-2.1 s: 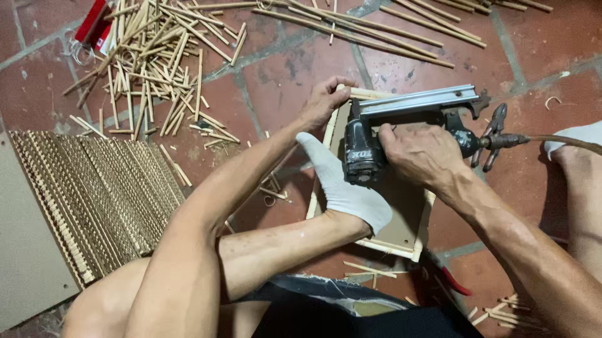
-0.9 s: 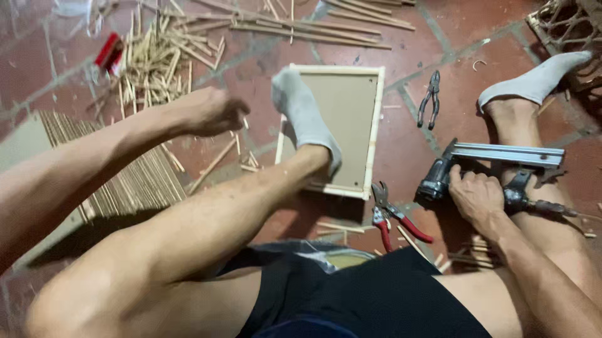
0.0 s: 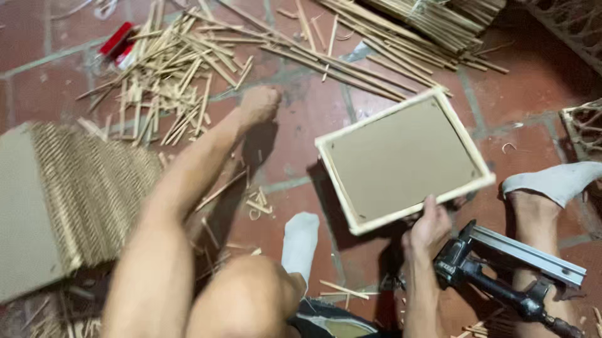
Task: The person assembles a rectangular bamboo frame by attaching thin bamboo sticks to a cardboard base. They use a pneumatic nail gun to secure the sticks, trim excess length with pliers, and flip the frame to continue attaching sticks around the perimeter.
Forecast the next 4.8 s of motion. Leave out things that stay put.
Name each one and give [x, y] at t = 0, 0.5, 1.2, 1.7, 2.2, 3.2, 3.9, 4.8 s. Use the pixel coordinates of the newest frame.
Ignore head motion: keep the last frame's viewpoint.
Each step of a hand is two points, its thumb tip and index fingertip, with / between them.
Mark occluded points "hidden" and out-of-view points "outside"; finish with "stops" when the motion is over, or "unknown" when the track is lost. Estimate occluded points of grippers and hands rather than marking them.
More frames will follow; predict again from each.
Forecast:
rectangular bamboo frame with cardboard base: [404, 160] [398, 175] [398, 175] [398, 175] [399, 175] [402, 163] stops
thin bamboo stick: hidden [404, 75] [411, 80] [404, 96] [380, 210] [388, 202] [386, 197] [380, 205]
thin bamboo stick: hidden hidden hidden [406, 100] [385, 216] [381, 202] [376, 198] [376, 204]
left hand: [278, 103]/[277, 102] [358, 87]/[360, 83] [401, 76]/[399, 72] [379, 96]/[387, 96] [371, 219]/[384, 211] [386, 205]/[389, 204] [339, 173]/[345, 169] [323, 181]/[322, 174]
right hand: [432, 198]/[422, 205] [386, 243]/[380, 237] [404, 273]/[405, 266] [439, 272]/[441, 265] [437, 261]/[441, 251] [444, 238]/[450, 233] [443, 237]/[449, 234] [451, 240]/[455, 232]

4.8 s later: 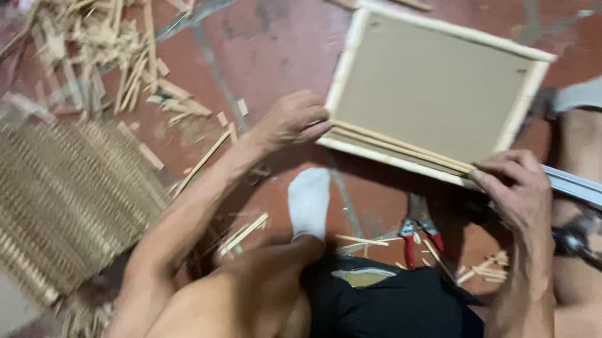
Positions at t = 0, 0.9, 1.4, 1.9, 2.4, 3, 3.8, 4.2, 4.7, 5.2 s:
black pneumatic nail gun: [569, 216] [569, 216] [569, 216] [569, 216] [569, 216] [569, 216] [569, 216] [569, 216] [569, 216] [546, 200]
red-handled pruning shears: [419, 230] [411, 231] [386, 212] [362, 209] [348, 220] [394, 229] stops
thin bamboo stick: [400, 144] [424, 110] [452, 144] [447, 157] [407, 141] stops
thin bamboo stick: [400, 150] [416, 160] [416, 160] [416, 160] [416, 160] [412, 153] [465, 39] [443, 35] [454, 37] [451, 33]
left hand: [327, 126]/[324, 117] [325, 137]/[322, 136] [353, 161]/[350, 158] [349, 170]/[346, 167] [333, 178]/[328, 174] [399, 155]/[399, 150] [463, 46]/[459, 48] [463, 41]/[469, 33] [474, 49]/[482, 39] [475, 46]/[486, 38]
right hand: [487, 173]/[492, 163] [405, 244]/[436, 220] [374, 227]/[383, 205] [350, 216]/[364, 189] [338, 223]/[349, 214] [428, 201]/[438, 184] [528, 105]/[538, 96] [521, 57]/[533, 43] [561, 98]/[567, 88] [515, 218]/[512, 184]

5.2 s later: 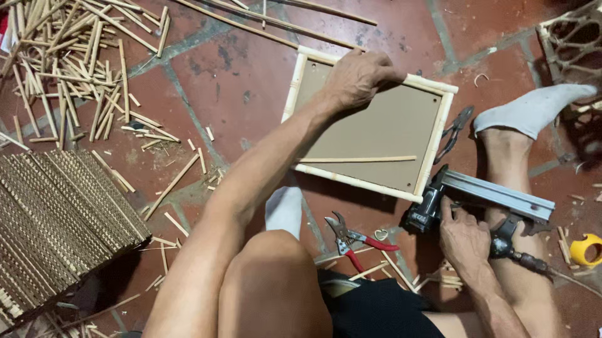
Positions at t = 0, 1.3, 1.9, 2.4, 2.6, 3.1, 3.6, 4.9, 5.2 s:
black pneumatic nail gun: [475, 211] [464, 152] [433, 140] [416, 129] [416, 129] [407, 127] [393, 114] [388, 121] [389, 121]
left hand: [395, 85]/[403, 79] [390, 89]/[410, 86] [390, 79]/[404, 54] [368, 63]/[392, 17] [365, 63]/[390, 18] [337, 54]/[334, 54] [341, 60]/[332, 56] [337, 80]/[351, 73] [335, 80]/[351, 71]
right hand: [454, 228]/[450, 198] [446, 174]/[460, 151] [426, 158]/[426, 143] [416, 146]/[415, 137] [412, 148]/[413, 137] [400, 149]/[398, 126] [393, 141]/[386, 112] [387, 142]/[385, 127] [386, 141]/[386, 128]

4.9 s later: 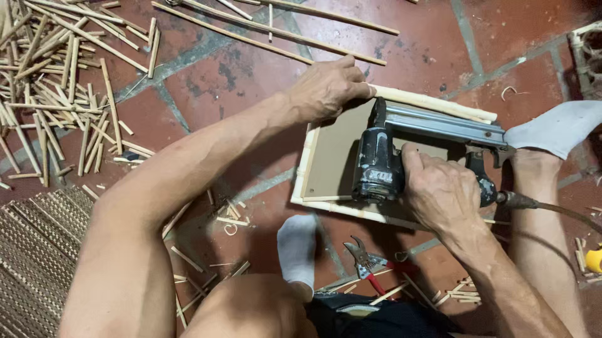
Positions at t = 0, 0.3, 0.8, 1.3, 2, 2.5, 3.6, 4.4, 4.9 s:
black pneumatic nail gun: [419, 152] [419, 153] [418, 162] [391, 144] [443, 227] [451, 201] [381, 174] [331, 155] [342, 159]
rectangular bamboo frame with cardboard base: [393, 155] [391, 156] [390, 150] [391, 148] [390, 151] [385, 165] stops
left hand: [356, 100]/[371, 92] [353, 100]/[371, 91] [349, 86]/[353, 76] [338, 76]/[339, 70] [338, 87]/[343, 76] [387, 198]/[398, 210] [343, 199]/[346, 203] [308, 169]/[309, 176] [315, 185]/[317, 191]
right hand: [415, 172]/[414, 157] [415, 172]/[415, 158] [411, 185]/[409, 157] [393, 162]/[388, 143] [435, 267]/[442, 213] [489, 194]/[460, 198] outside outside outside

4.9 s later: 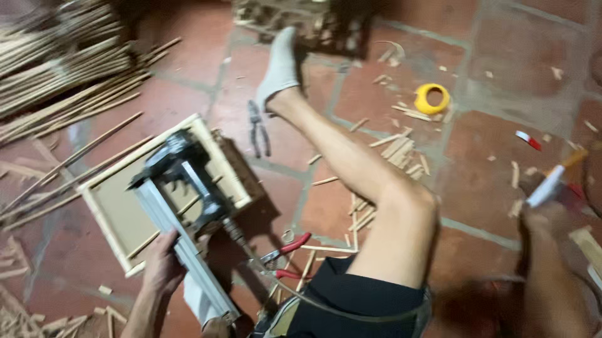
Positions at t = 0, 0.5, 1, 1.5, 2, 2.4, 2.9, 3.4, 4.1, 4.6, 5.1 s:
black pneumatic nail gun: [179, 197] [199, 172] [193, 157] [194, 161] [195, 168] [195, 166] [200, 154] [191, 167] [177, 159] [240, 137] [265, 105]
rectangular bamboo frame with cardboard base: [165, 192] [165, 192] [165, 192] [165, 192] [165, 192] [165, 192] [165, 192] [165, 192] [165, 192] [165, 192] [186, 182]
silver strip of nails: [545, 188] [373, 184] [165, 179] [170, 178] [171, 184] [177, 186] [171, 179] [179, 171] hidden hidden hidden
left hand: [173, 228]/[185, 231] [195, 209]/[201, 200] [203, 208]/[205, 186] [202, 214]/[204, 192] [200, 218]/[202, 200] [201, 224]/[204, 204] [200, 191]/[212, 192] [198, 187]/[207, 189] [185, 193]/[209, 189] [206, 205]/[219, 196] [125, 183]/[118, 179]
right hand: [481, 201]/[488, 198] [411, 155]/[413, 143] [174, 194]/[168, 177] [174, 199]/[170, 185] [171, 206]/[157, 186] [176, 206]/[166, 190] [172, 208]/[160, 188] [247, 288]/[241, 267] [194, 244]/[176, 200] [250, 128]/[248, 116] [285, 127]/[260, 106]

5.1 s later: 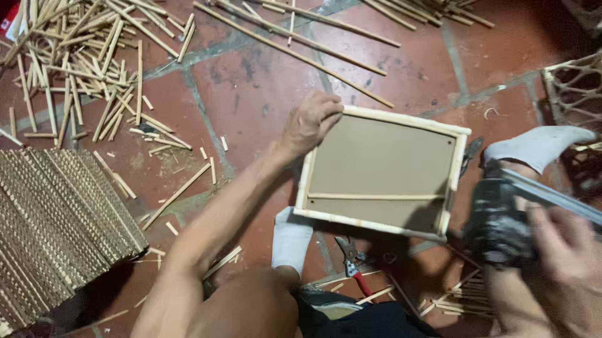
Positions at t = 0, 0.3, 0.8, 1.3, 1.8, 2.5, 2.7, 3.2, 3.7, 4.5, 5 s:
black pneumatic nail gun: [536, 216] [423, 187] [398, 171] [398, 170] [396, 170] [375, 162] [385, 182] [502, 264] [481, 268] stops
rectangular bamboo frame with cardboard base: [382, 171] [380, 170] [382, 173] [381, 173] [382, 174] [383, 171] [383, 171] [382, 179] [382, 179] [351, 123] [369, 170]
thin bamboo stick: [376, 196] [376, 196] [376, 196] [376, 196] [376, 196] [376, 196] [376, 196] [376, 196] [401, 205] [482, 172] [414, 161]
left hand: [339, 116]/[340, 109] [335, 116]/[337, 110] [344, 124]/[357, 122] [345, 120]/[355, 119] [343, 124]/[354, 120] [337, 116]/[331, 105] [337, 115]/[335, 104] [343, 160]/[348, 148] [376, 192]/[375, 179] [323, 90]/[324, 92] [318, 240]/[331, 241]
right hand: [527, 247]/[532, 212] [426, 199]/[419, 172] [396, 183]/[389, 161] [393, 180]/[388, 158] [393, 182]/[389, 159] [373, 174]/[367, 152] [388, 199]/[377, 170] [493, 274]/[493, 243] [452, 273]/[454, 248] [463, 191]/[466, 191] [429, 180]/[433, 180]

